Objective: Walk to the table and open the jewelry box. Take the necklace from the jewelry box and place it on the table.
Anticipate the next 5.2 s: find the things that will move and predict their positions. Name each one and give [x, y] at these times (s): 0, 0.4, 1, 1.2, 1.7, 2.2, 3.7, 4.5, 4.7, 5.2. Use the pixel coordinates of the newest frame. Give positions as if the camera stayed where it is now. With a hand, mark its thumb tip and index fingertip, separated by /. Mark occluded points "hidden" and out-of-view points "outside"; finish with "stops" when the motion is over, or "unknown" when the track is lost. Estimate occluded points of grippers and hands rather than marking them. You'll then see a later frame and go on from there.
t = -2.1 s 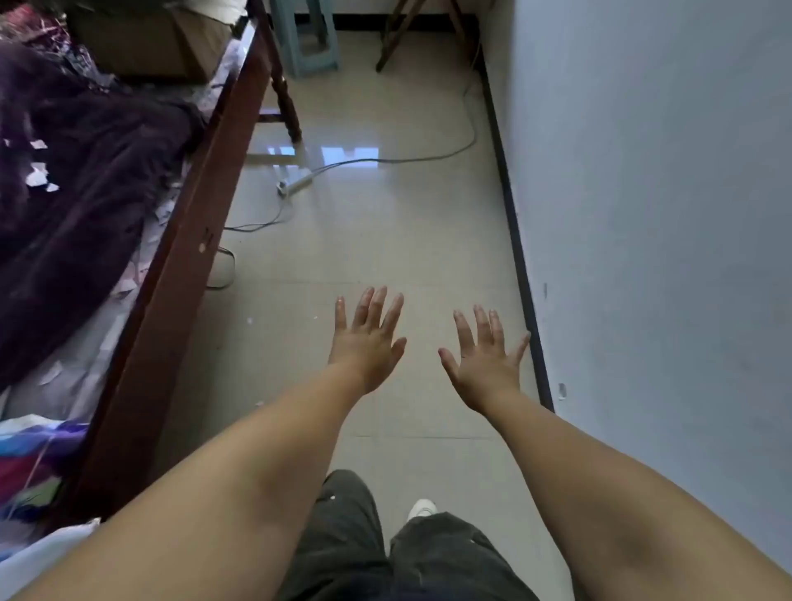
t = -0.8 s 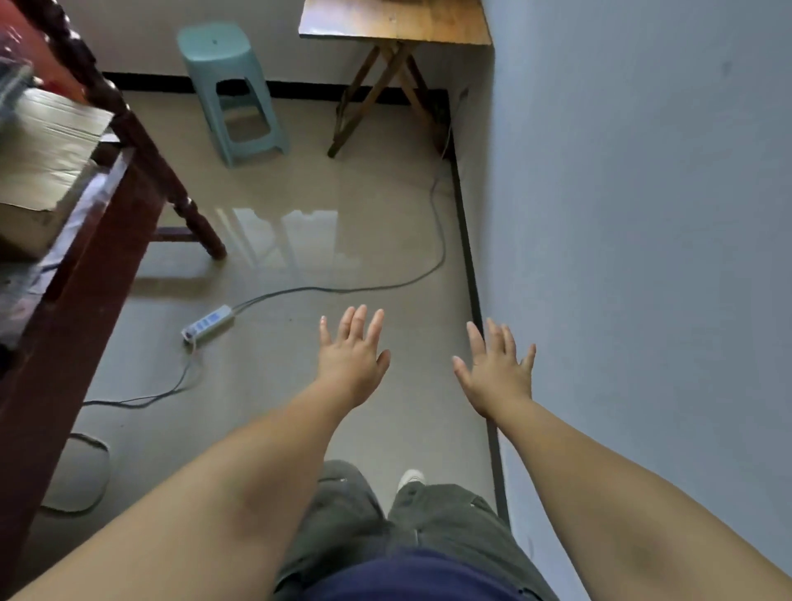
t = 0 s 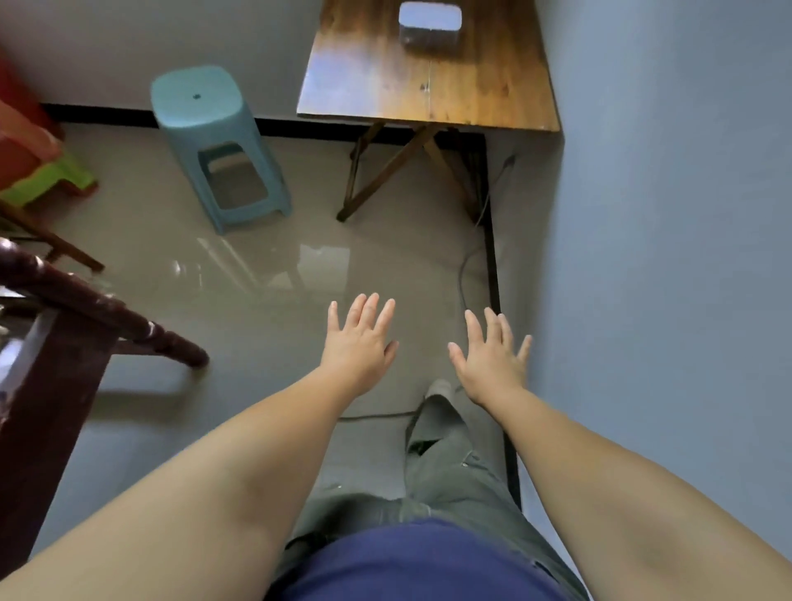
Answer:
clear jewelry box with white lid: [431, 25] [431, 25] [431, 25] [431, 25] [430, 19] [435, 5] stops
silver necklace with round pendant: hidden hidden hidden hidden hidden [413, 20] outside [363, 45] [365, 54] [369, 32]
left hand: [394, 335]/[388, 295] [424, 181]/[412, 154] [383, 60]/[376, 44] [394, 45]/[383, 32] [402, 14]/[404, 23] [401, 28]/[402, 30] outside [371, 39]/[364, 43] [374, 45]/[367, 48] [393, 33]/[396, 19]
right hand: [455, 340]/[472, 308] [474, 185]/[483, 166] [437, 60]/[449, 52] [435, 43]/[446, 34] [428, 43]/[424, 29] outside outside [368, 69]/[365, 67] [371, 88]/[368, 84] [422, 16]/[418, 16]

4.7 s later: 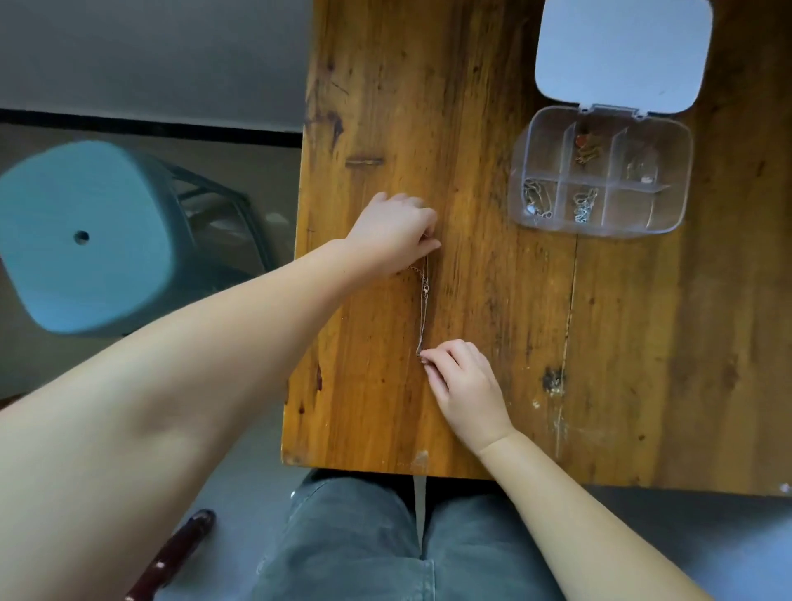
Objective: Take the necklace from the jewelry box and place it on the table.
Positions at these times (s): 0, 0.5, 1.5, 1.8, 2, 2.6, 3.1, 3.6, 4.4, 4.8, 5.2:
silver necklace with round pendant: [423, 301] [429, 265] stops
gold necklace with red pendant: [585, 146] [585, 146] [650, 168] [682, 178] [569, 262] [478, 308] [482, 329] stops
rose-gold necklace with flower pendant: [640, 171] [640, 171] [640, 171] [640, 171] [640, 171] [640, 171] [636, 172] [715, 166] [531, 328] [531, 330] [534, 320]
left hand: [441, 236]/[423, 232] [493, 226]/[506, 177] [534, 202]/[535, 171] [651, 188]/[622, 225] [537, 196]/[512, 229] [488, 244]/[481, 228] [531, 212]/[526, 203] [646, 206]/[645, 149] [581, 255]/[559, 258] [549, 276]/[553, 258] [526, 222]/[525, 191]
right hand: [431, 370]/[426, 356] [590, 226]/[574, 204] [610, 140]/[614, 138] [723, 171]/[712, 161] [596, 299]/[593, 293] [467, 351]/[485, 362] [663, 173]/[639, 166] [714, 166]/[700, 159] [511, 381]/[511, 376] [580, 298]/[570, 293] [528, 208]/[517, 203]

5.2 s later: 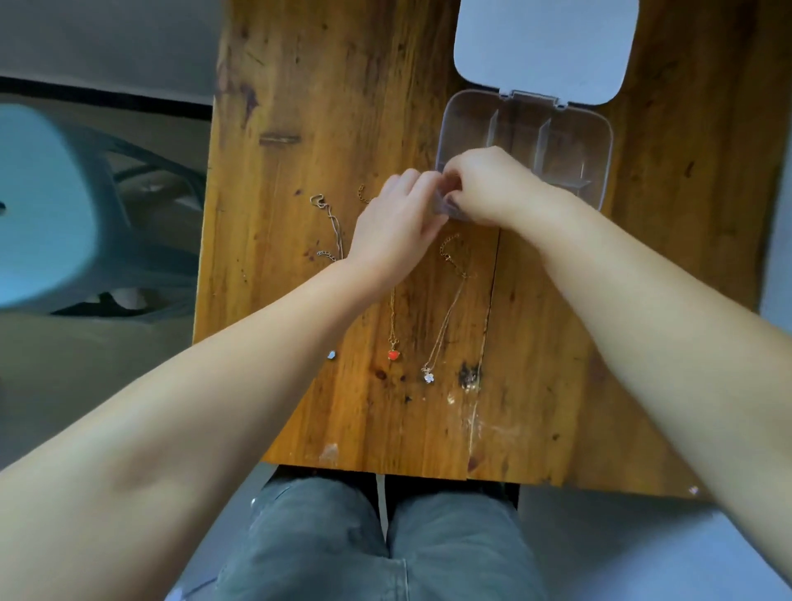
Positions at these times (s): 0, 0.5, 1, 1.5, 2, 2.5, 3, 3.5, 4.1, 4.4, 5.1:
silver necklace with round pendant: [454, 190] [449, 191] [470, 193] [618, 301] [545, 346] [528, 309] stops
silver necklace with small crystal pendant: [509, 197] [509, 197] [509, 197] [509, 197] [509, 197] [509, 197] hidden hidden [635, 208] [653, 313] [605, 314]
left hand: [442, 211]/[442, 178] [440, 202]/[443, 175] [454, 201]/[452, 148] [569, 225]/[529, 249] [545, 277]/[536, 263] [454, 213]/[452, 203] [452, 207]/[454, 203] [451, 207]/[454, 202] [610, 223]/[584, 251] [645, 226]/[622, 260] [595, 279]/[595, 259]
right hand: [448, 196]/[440, 191] [453, 203]/[445, 196] [461, 191]/[452, 190] [622, 338]/[631, 341] [507, 386]/[513, 405] [521, 196]/[500, 182] [503, 208]/[501, 209] [500, 208]/[496, 214] [684, 196]/[687, 193] [673, 373]/[674, 374] [598, 385]/[587, 418]

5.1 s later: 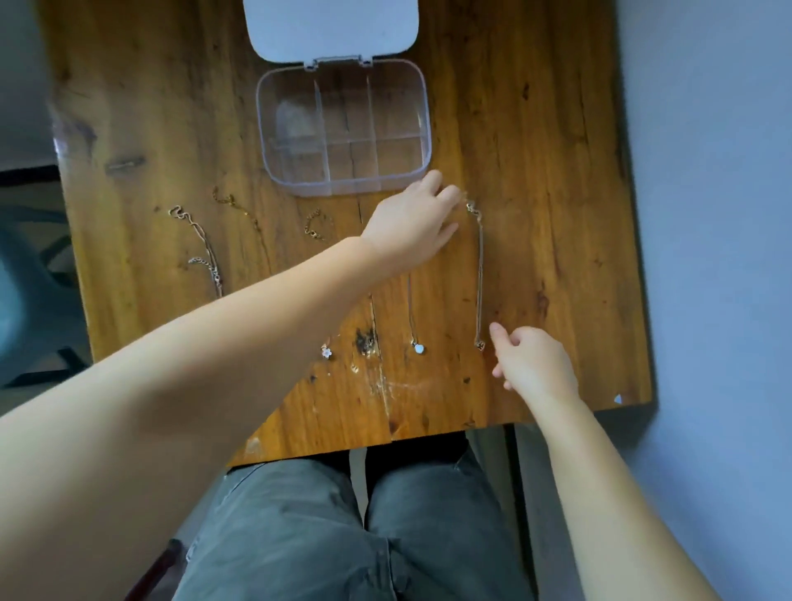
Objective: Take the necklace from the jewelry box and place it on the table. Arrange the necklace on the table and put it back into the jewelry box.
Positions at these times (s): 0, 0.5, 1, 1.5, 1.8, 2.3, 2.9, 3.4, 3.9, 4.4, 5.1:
silver necklace with round pendant: [213, 270] [213, 270] [229, 308] [228, 289] [200, 260] [285, 97] [262, 26] [291, 112] stops
gold necklace with red pendant: [261, 245] [261, 245] [261, 245] [261, 245] [261, 245] [261, 245] [261, 245] [261, 245] [261, 245] [179, 246] [319, 80]
left hand: [453, 218]/[451, 200] [228, 344]/[207, 339] [228, 349]/[222, 348] [230, 341]/[224, 342] [186, 305]/[180, 308] [245, 141]/[263, 139] [224, 24]/[245, 21] [239, 88]/[264, 85] [300, 335]/[281, 323] [248, 276]/[231, 272] [313, 87]/[313, 78]
right hand: [493, 320]/[494, 356] [227, 260]/[217, 257] [220, 296]/[229, 292] [236, 295]/[224, 283] [217, 322]/[208, 309] [304, 36]/[284, 40] outside [306, 86]/[295, 96] [261, 236]/[249, 213] [229, 250]/[219, 261] [350, 51]/[333, 57]

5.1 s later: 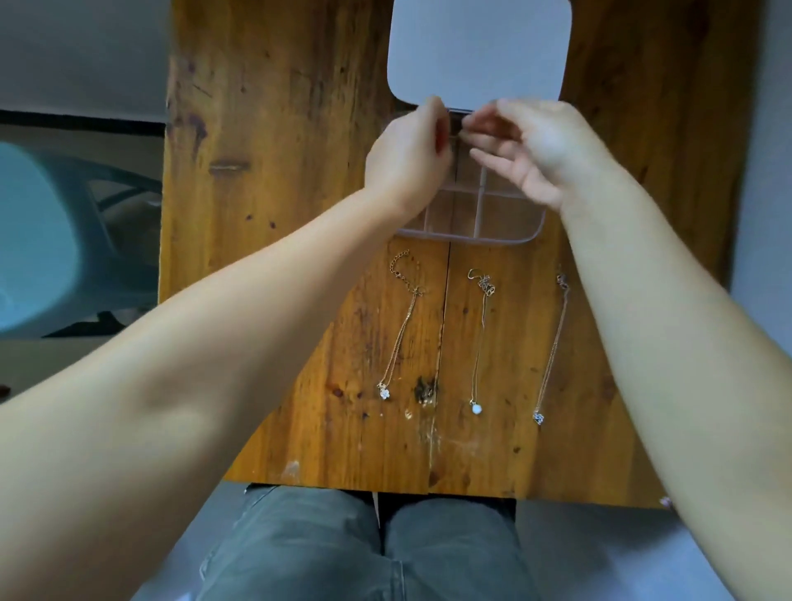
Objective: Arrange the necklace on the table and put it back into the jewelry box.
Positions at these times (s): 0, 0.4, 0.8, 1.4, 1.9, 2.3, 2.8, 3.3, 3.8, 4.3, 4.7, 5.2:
gold necklace with red pendant: [455, 136] [459, 166] stops
rose-gold necklace with flower pendant: [403, 325] [403, 325] [403, 325] [403, 325] [403, 325] [403, 325] [403, 325] [403, 325] [403, 325] [395, 344] [394, 347] [590, 361]
silver necklace with round pendant: [479, 340] [479, 340] [481, 337] [501, 319] [416, 186] [407, 199] [398, 213] stops
silver necklace with small crystal pendant: [553, 347] [553, 347] [553, 347] [553, 347] [553, 347] [553, 347] [564, 353] [577, 308] [464, 201] [458, 215] stops
left hand: [440, 136]/[440, 125] [444, 141]/[447, 125] [470, 355]/[458, 340] [477, 364]/[470, 361] [391, 189]/[379, 191] [436, 242]/[430, 240] [521, 422]/[539, 408] [533, 327]/[533, 335] [463, 191]/[462, 193] [389, 389]/[372, 378] [384, 394]/[376, 388] [531, 432]/[525, 421]
right hand: [491, 112]/[475, 117] [498, 132]/[475, 125] [495, 287]/[492, 277] [518, 278]/[518, 285] [425, 164]/[415, 168] [553, 206]/[528, 202] [556, 283]/[568, 271] [626, 252]/[625, 259] [480, 177]/[474, 179] [407, 287]/[414, 271] [407, 274]/[408, 282] [637, 254]/[636, 241]

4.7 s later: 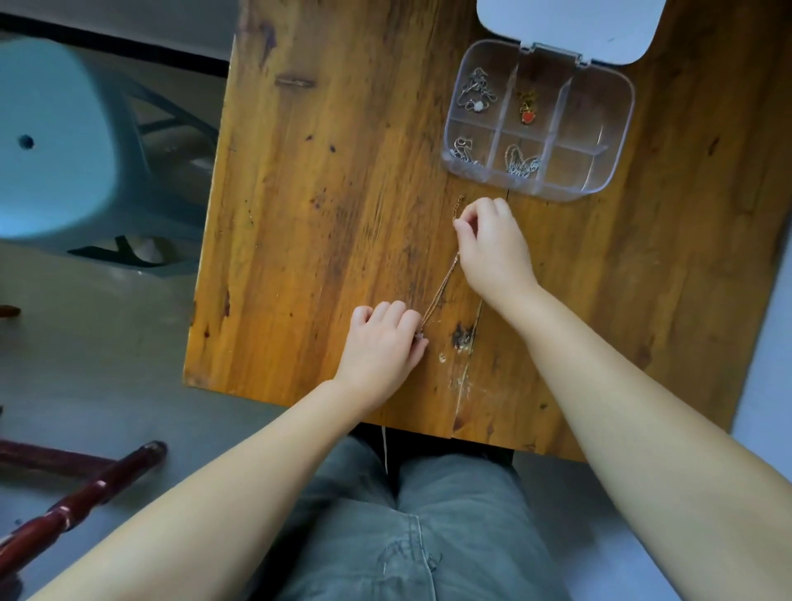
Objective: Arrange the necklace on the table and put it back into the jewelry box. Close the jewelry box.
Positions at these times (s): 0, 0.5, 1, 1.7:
clear jewelry box with white lid: [547, 89] [547, 89] [547, 89] [551, 63]
rose-gold necklace with flower pendant: [443, 285] [640, 311] [673, 296] [665, 317]
left hand: [421, 336]/[412, 329] [566, 385]/[562, 374] [641, 382]/[640, 360] outside
right hand: [463, 216]/[461, 225] [708, 214]/[710, 199] [709, 225]/[688, 214] [665, 21]/[658, 9]

